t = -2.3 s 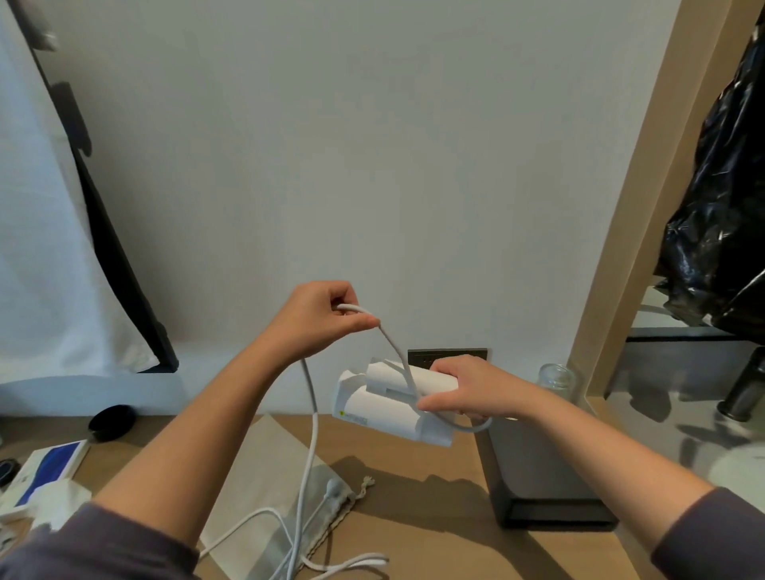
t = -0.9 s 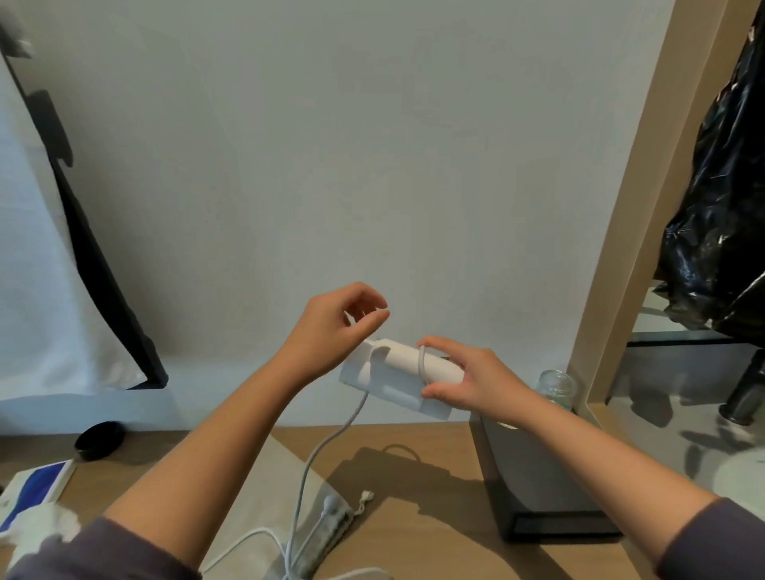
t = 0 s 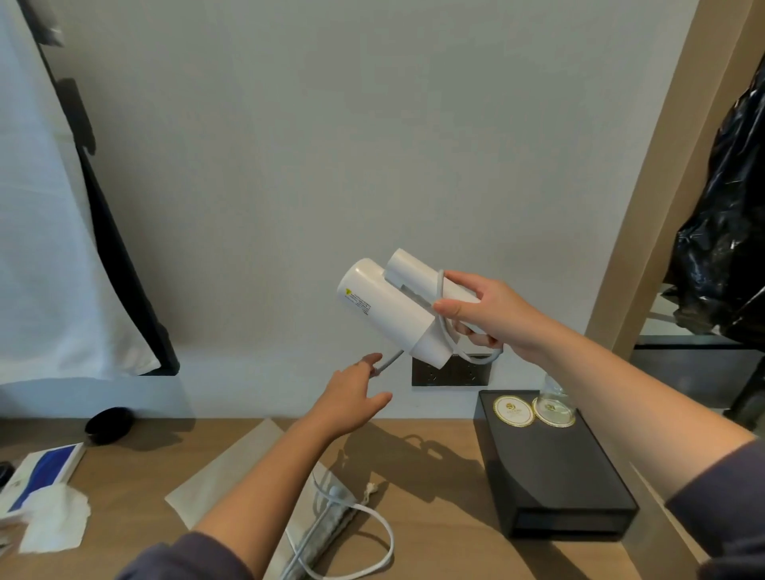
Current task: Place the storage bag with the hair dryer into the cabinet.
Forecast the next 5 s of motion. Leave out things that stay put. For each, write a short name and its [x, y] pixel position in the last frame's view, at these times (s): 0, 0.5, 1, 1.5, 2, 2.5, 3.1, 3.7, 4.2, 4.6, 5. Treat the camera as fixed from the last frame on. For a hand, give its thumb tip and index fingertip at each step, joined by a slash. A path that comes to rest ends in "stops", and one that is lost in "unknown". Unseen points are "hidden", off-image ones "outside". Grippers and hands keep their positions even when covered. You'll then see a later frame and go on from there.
white folding hair dryer with cord: [404, 306] [427, 316] [415, 358] [398, 403] [384, 418] [395, 403] [417, 341] [415, 309] [426, 309] [422, 322] [421, 370]
left hand: [393, 389]/[381, 355] [379, 379]/[369, 393] [384, 362]/[364, 376] [397, 356]/[354, 344] [379, 338]/[374, 338] [391, 342]/[393, 338] [386, 374]/[386, 376] [391, 369]/[359, 346] [379, 365]/[384, 384] [403, 359]/[381, 382] [409, 348]/[385, 350]
right hand: [433, 305]/[432, 274] [444, 316]/[452, 285] [426, 369]/[424, 325] [417, 415]/[402, 359] [421, 442]/[417, 368] [428, 424]/[405, 359] [435, 343]/[429, 304] [439, 310]/[429, 275] [445, 305]/[447, 271] [436, 326]/[435, 286] [437, 371]/[418, 325]

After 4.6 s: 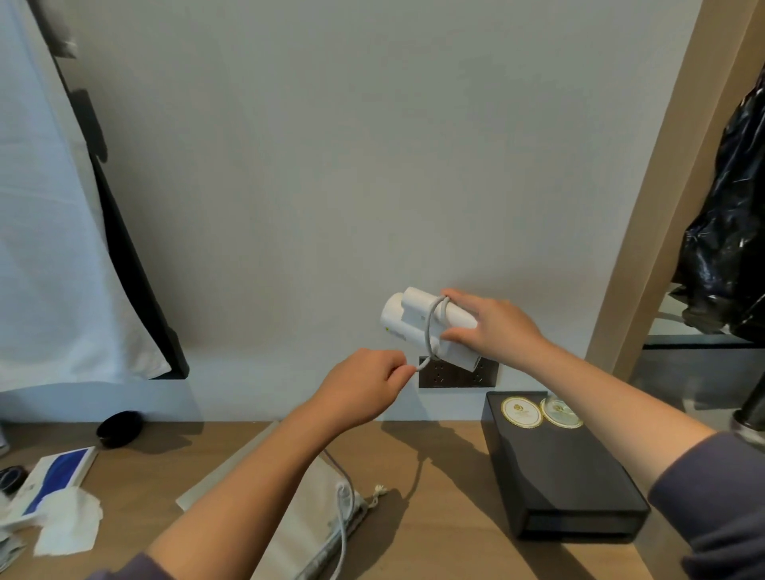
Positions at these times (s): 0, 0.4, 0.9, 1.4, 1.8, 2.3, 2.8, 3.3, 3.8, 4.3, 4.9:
white folding hair dryer with cord: [430, 324] [430, 371] [415, 411] [410, 413] [434, 390] [433, 389] [437, 345] [443, 301] [463, 317] [461, 321] [446, 373]
left hand: [411, 361]/[390, 383] [418, 350]/[394, 352] [407, 344]/[391, 345] [411, 343]/[408, 344] [419, 381]/[416, 358] [421, 377]/[421, 353] [379, 331]/[375, 332] [399, 361]/[386, 328] [406, 363]/[389, 380] [409, 398]/[384, 406] [418, 363]/[395, 364]
right hand: [444, 327]/[442, 287] [446, 372]/[426, 327] [446, 423]/[425, 357] [445, 426]/[412, 368] [453, 405]/[431, 350] [446, 396]/[423, 342] [456, 348]/[449, 304] [474, 295]/[464, 261] [480, 313]/[484, 277] [479, 308]/[479, 296] [454, 369]/[447, 324]

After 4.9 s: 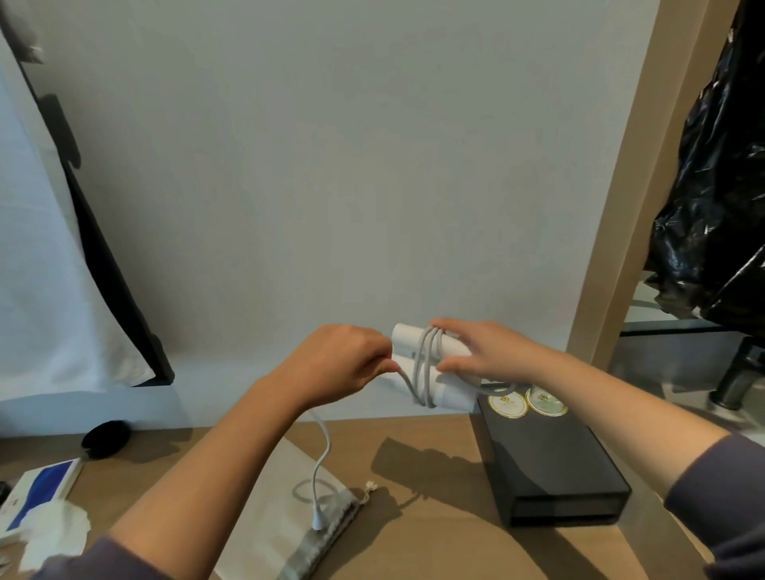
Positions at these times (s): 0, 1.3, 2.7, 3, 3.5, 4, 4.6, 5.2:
white folding hair dryer with cord: [428, 366] [397, 412] [402, 294] [414, 289] [430, 300] [411, 361] [389, 428] [396, 438]
left hand: [399, 358]/[377, 360] [398, 344]/[393, 347] [419, 380]/[397, 354] [432, 388]/[423, 374] [392, 394]/[400, 414] [398, 387]/[379, 402] [388, 350]/[376, 353] [398, 343]/[395, 341]
right hand: [435, 363]/[428, 319] [423, 415]/[400, 361] [424, 283]/[421, 242] [434, 279]/[432, 239] [447, 294]/[448, 258] [421, 355]/[416, 316] [406, 428]/[400, 325] [418, 439]/[389, 378]

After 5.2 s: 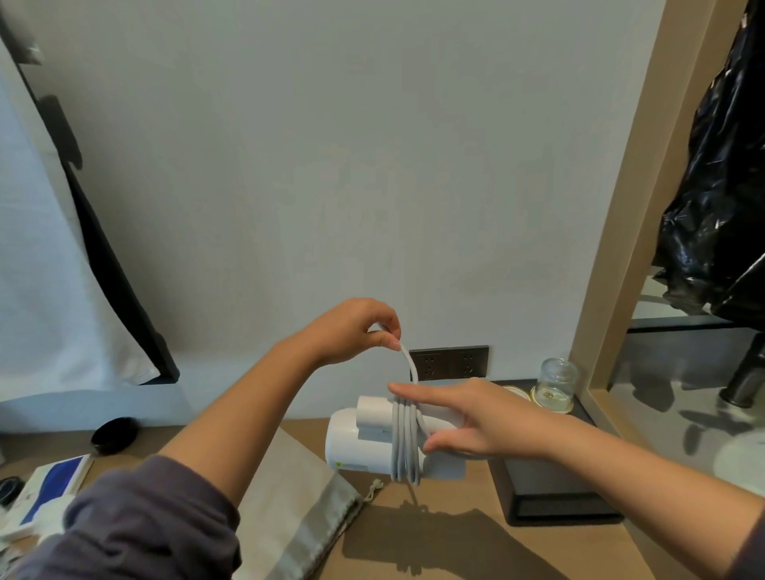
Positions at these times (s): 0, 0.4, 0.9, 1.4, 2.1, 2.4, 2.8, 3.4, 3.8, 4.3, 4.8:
white folding hair dryer with cord: [397, 438] [413, 378] [393, 305] [386, 304] [380, 378] [383, 400] [381, 411] [386, 418] [379, 421] [396, 435] [400, 460]
left hand: [399, 342]/[396, 340] [387, 339]/[384, 353] [376, 389]/[376, 365] [413, 371]/[410, 372] [417, 441]/[422, 432] [416, 462]/[424, 453] [406, 480]/[414, 465] [412, 484]/[411, 469] [410, 480]/[398, 458] [399, 498]/[397, 489] [408, 539]/[398, 537]
right hand: [419, 440]/[389, 378] [432, 369]/[426, 320] [427, 287]/[421, 269] [425, 286]/[409, 281] [413, 377]/[416, 348] [410, 395]/[414, 367] [403, 410]/[410, 377] [405, 417]/[417, 389] [393, 426]/[407, 392] [408, 427]/[420, 409] [409, 450]/[420, 448]

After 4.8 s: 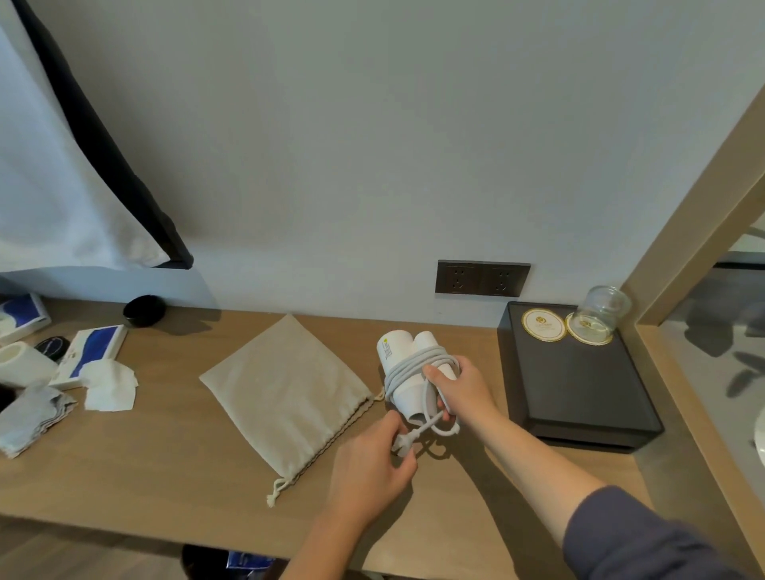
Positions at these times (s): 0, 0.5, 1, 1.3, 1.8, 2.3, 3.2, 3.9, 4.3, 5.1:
white folding hair dryer with cord: [415, 372] [424, 380] [427, 379] [427, 378] [437, 379] [435, 374] [434, 381] [439, 379] [438, 379] [435, 388]
beige drawstring storage bag: [286, 395] [286, 395] [286, 395] [286, 395] [286, 395] [286, 388] [289, 394] [301, 395] [302, 400] [299, 393]
left hand: [415, 448]/[405, 445] [403, 441]/[393, 437] [399, 428]/[391, 424] [394, 427]/[386, 424] [405, 456]/[402, 450] [337, 457]/[340, 446] [301, 440]/[291, 441] [333, 420]/[322, 414] [334, 420]/[323, 425] [337, 399]/[322, 411]
right hand: [425, 363]/[437, 362] [434, 383]/[446, 382] [427, 412]/[444, 400] [440, 412]/[449, 418] [452, 424]/[465, 403] [426, 410]/[427, 383] [366, 411]/[358, 407] [459, 412]/[480, 395] [442, 422]/[463, 410] [466, 423]/[458, 415]

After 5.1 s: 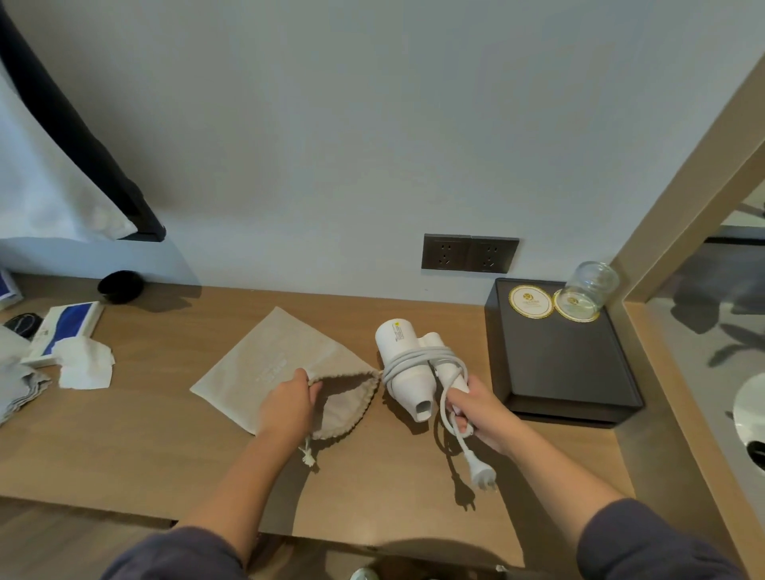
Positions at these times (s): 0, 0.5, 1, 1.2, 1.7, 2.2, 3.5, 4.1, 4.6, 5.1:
white folding hair dryer with cord: [418, 365] [391, 405] [381, 410] [387, 413] [373, 403] [365, 403] [352, 407] [344, 396] [338, 386] [331, 398]
beige drawstring storage bag: [282, 371] [284, 363] [309, 345] [325, 337] [351, 354] [340, 351] [324, 342] [310, 345] [309, 347] [312, 373]
left hand: [319, 376]/[303, 388] [344, 354]/[339, 361] [364, 345]/[364, 339] [380, 360]/[385, 349] [370, 370]/[380, 365] [339, 372]/[348, 383] [338, 339]/[323, 358] [339, 353]/[329, 371] [324, 339]/[311, 360] [319, 311]/[309, 333]
right hand: [449, 399]/[441, 391] [428, 431]/[419, 418] [409, 428]/[401, 411] [415, 428]/[408, 423] [389, 412]/[387, 412] [380, 396]/[374, 389] [345, 386]/[339, 375] [347, 395]/[350, 389] [352, 389]/[354, 393] [337, 401]/[342, 386]

